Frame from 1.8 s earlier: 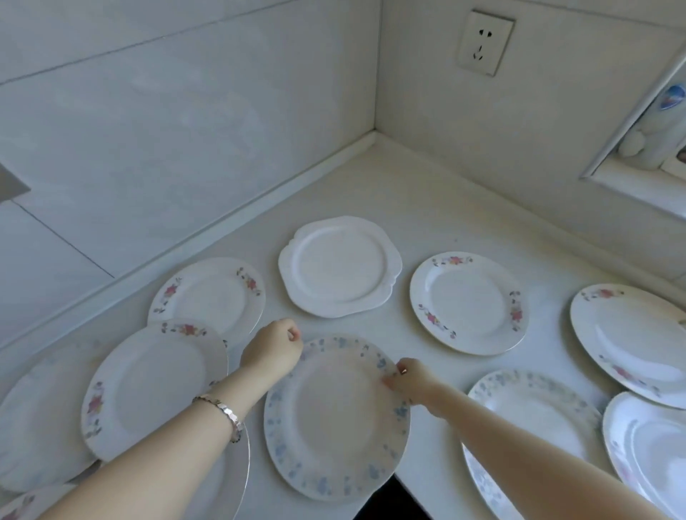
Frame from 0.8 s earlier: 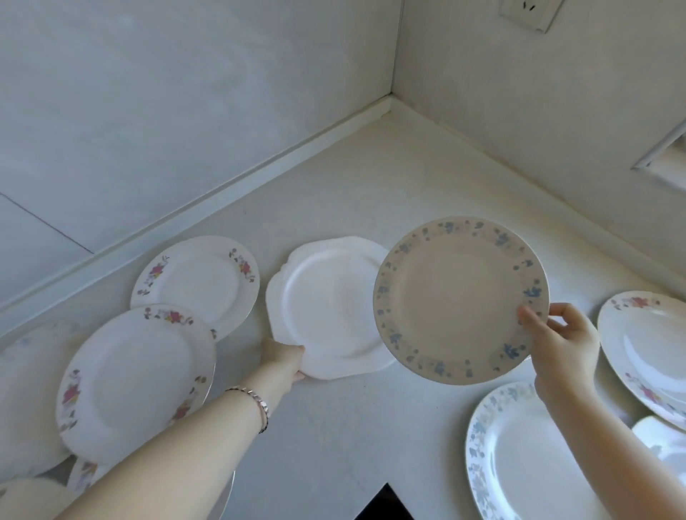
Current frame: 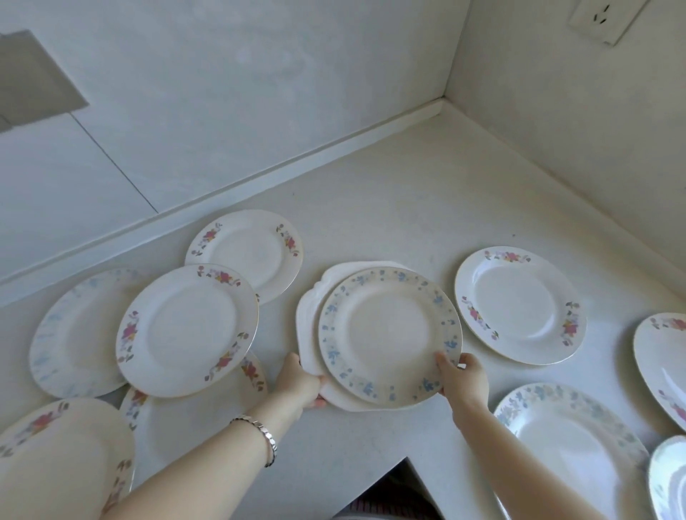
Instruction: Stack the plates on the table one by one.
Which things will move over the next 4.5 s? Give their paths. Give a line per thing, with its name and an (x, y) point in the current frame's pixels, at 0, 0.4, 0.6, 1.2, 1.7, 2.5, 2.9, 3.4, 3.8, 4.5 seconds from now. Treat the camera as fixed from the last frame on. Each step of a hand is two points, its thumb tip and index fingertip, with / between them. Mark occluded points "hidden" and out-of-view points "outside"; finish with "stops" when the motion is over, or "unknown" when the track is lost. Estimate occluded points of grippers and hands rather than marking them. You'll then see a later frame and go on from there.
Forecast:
blue floral plate: (390, 337) (375, 335) (371, 336) (364, 336) (364, 336) hidden hidden hidden hidden hidden
pink floral plate: (188, 329) (188, 329) (188, 329) (227, 313) (395, 354) (374, 332) (373, 336) (373, 336) (373, 336) hidden
pink floral plate: (245, 252) (245, 252) (245, 252) (245, 252) (245, 252) (245, 252) (243, 254) (374, 302) (381, 343) (370, 339)
left hand: (327, 373)/(313, 365) (321, 377)/(312, 366) (260, 362)/(252, 360) (209, 370)/(206, 356) (336, 371)/(336, 365) (261, 306)/(263, 306) (240, 294)/(235, 287) (308, 330)/(310, 319) (320, 359)/(312, 358) (213, 363)/(219, 373)
right hand: (439, 353)/(442, 363) (418, 350)/(435, 377) (416, 355)/(438, 385) (391, 345)/(392, 359) (438, 358)/(456, 348) (414, 338)/(442, 337) (424, 336)/(463, 319) (431, 288)/(437, 289) (426, 355)/(443, 346) (318, 369)/(318, 352)

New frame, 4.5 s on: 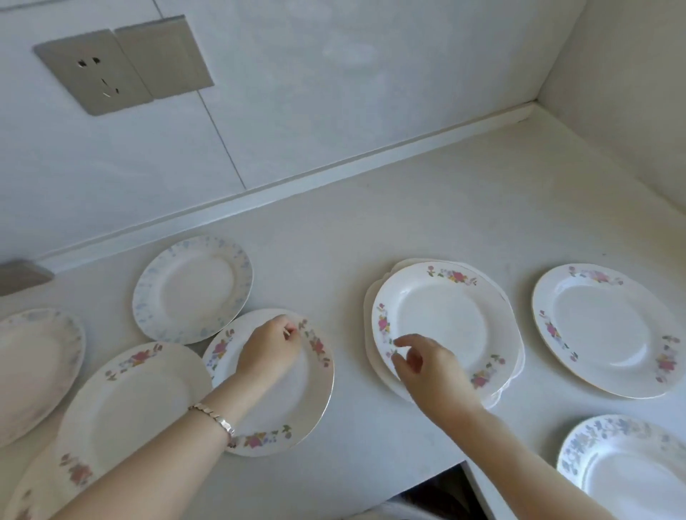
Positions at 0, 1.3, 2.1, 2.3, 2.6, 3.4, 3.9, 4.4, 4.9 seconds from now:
pink floral plate: (134, 413) (346, 345) (470, 337) (469, 338) (462, 342) (456, 333) hidden hidden hidden
pink floral plate: (268, 382) (267, 383) (266, 330) (284, 332) (297, 338) (367, 343) (450, 332) stops
left hand: (291, 332)/(296, 341) (219, 373)/(200, 379) (191, 338)/(198, 354) (207, 334)/(216, 351) (224, 332)/(231, 346) (286, 325)/(287, 343) (390, 306)/(376, 315) (387, 309)/(373, 310) (378, 300)/(377, 294)
right hand: (395, 354)/(394, 338) (432, 331)/(424, 325) (538, 368)/(532, 351) (533, 363)/(528, 351) (506, 360)/(515, 381) (474, 320)/(479, 309) (497, 325)/(521, 313) (499, 325)/(513, 309) (515, 315)/(515, 302)

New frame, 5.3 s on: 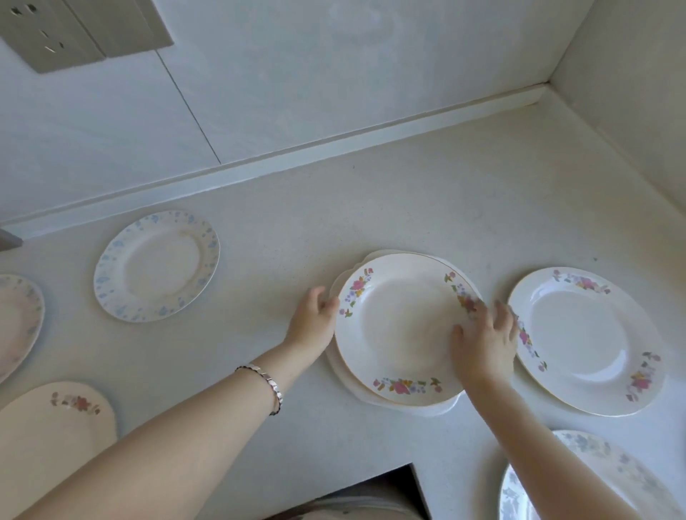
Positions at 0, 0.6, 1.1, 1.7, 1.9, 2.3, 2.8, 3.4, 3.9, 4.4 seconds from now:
pink floral plate: (48, 440) (48, 440) (81, 461) (100, 376) (124, 375) (200, 354) (427, 329) (430, 334) (412, 328) hidden
blue floral plate: (13, 325) (13, 325) (13, 325) (7, 332) (6, 339) (107, 283) (293, 258) (312, 247) (299, 265) (404, 318)
left hand: (333, 295)/(339, 289) (91, 392)/(99, 387) outside outside outside (20, 365)/outside (249, 314)/(243, 291) (280, 294)/(275, 274) (262, 315)/(257, 293) (337, 338)/(338, 322)
right hand: (461, 329)/(477, 303) (201, 375)/(199, 373) (73, 422)/(107, 414) (100, 336)/(93, 336) (130, 341)/(127, 345) (225, 323)/(226, 328) (489, 313)/(494, 305) (491, 330)/(502, 329) (455, 334)/(478, 322) (456, 303)/(489, 290)

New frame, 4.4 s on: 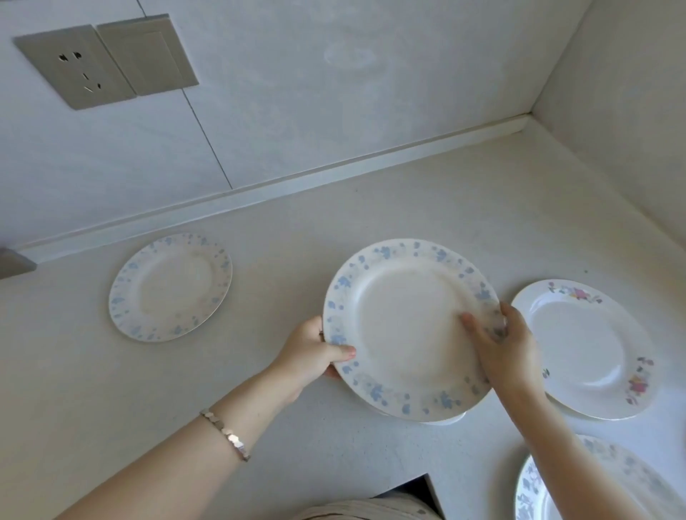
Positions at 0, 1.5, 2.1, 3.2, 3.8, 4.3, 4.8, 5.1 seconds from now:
blue floral plate: (170, 286) (169, 287) (187, 287) (423, 350) (421, 339) (421, 341) (415, 343) (415, 343)
pink floral plate: (585, 347) (585, 347) (585, 347) (585, 347) (585, 347) (583, 346) (524, 319) (440, 346)
left hand: (352, 350)/(354, 333) (194, 319)/(201, 312) (224, 312)/(215, 308) (361, 372)/(366, 362) (363, 307)/(344, 297) (373, 297)/(365, 284) (361, 294)/(360, 273) (356, 286)/(357, 284)
right hand: (462, 313)/(491, 300) (464, 329)/(488, 326) (463, 328)/(490, 323) (477, 352)/(495, 346) (491, 344)/(491, 358) (544, 371)/(539, 362) (558, 376)/(561, 369) (496, 392)/(491, 379)

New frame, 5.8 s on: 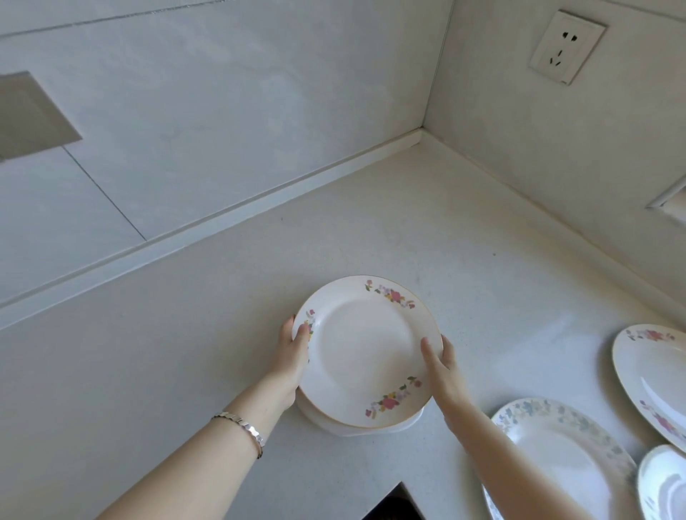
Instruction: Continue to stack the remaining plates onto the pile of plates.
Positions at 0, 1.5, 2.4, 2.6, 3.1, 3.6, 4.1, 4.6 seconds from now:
pink floral plate: (368, 352) (344, 312) stops
pink floral plate: (655, 381) (655, 381) (676, 383) outside (533, 315) (367, 320) (359, 343) (357, 347)
pink floral plate: (665, 485) outside outside outside outside (571, 391) (565, 403) (550, 394)
left hand: (305, 323)/(300, 313) (560, 418)/(570, 437) (668, 402)/(674, 397) (678, 398)/(685, 392) (499, 342)/(508, 337) (331, 355)/(333, 351) (314, 367)/(314, 374) (322, 333)/(304, 316)
right hand: (424, 338)/(435, 329) outside outside outside outside (616, 377)/(626, 391) (607, 386)/(615, 389) (592, 377)/(594, 377)

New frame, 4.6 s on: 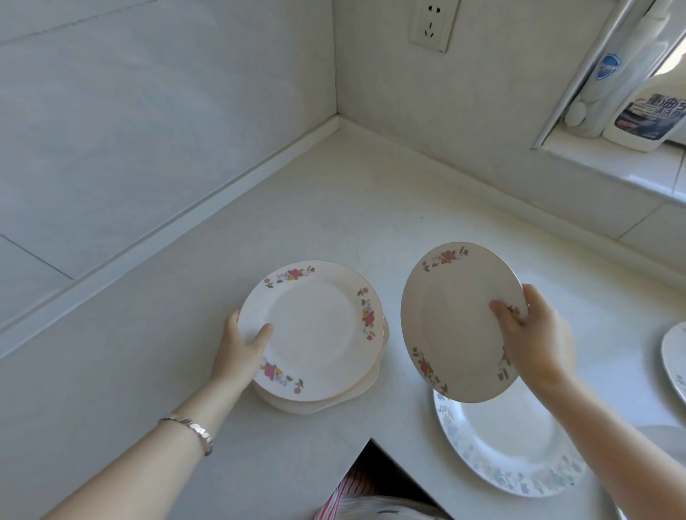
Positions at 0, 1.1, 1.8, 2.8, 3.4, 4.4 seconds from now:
pink floral plate: (311, 330) (294, 327) hidden hidden hidden hidden
pink floral plate: (464, 322) (348, 324) (311, 329) (304, 342) (304, 342) hidden
plate with blue-green leaf rim: (511, 429) (511, 429) (511, 429) (515, 402) (379, 313) (310, 327)
left hand: (268, 324)/(250, 313) (245, 332)/(242, 313) (237, 320)/(238, 311) (453, 362)/(458, 369) (306, 291)/(300, 309) (232, 301)/(265, 314)
right hand: (496, 299)/(500, 299) (390, 315)/(399, 315) (354, 316)/(377, 291) (566, 384)/(555, 372) (434, 330)/(441, 331) (373, 305)/(371, 299)

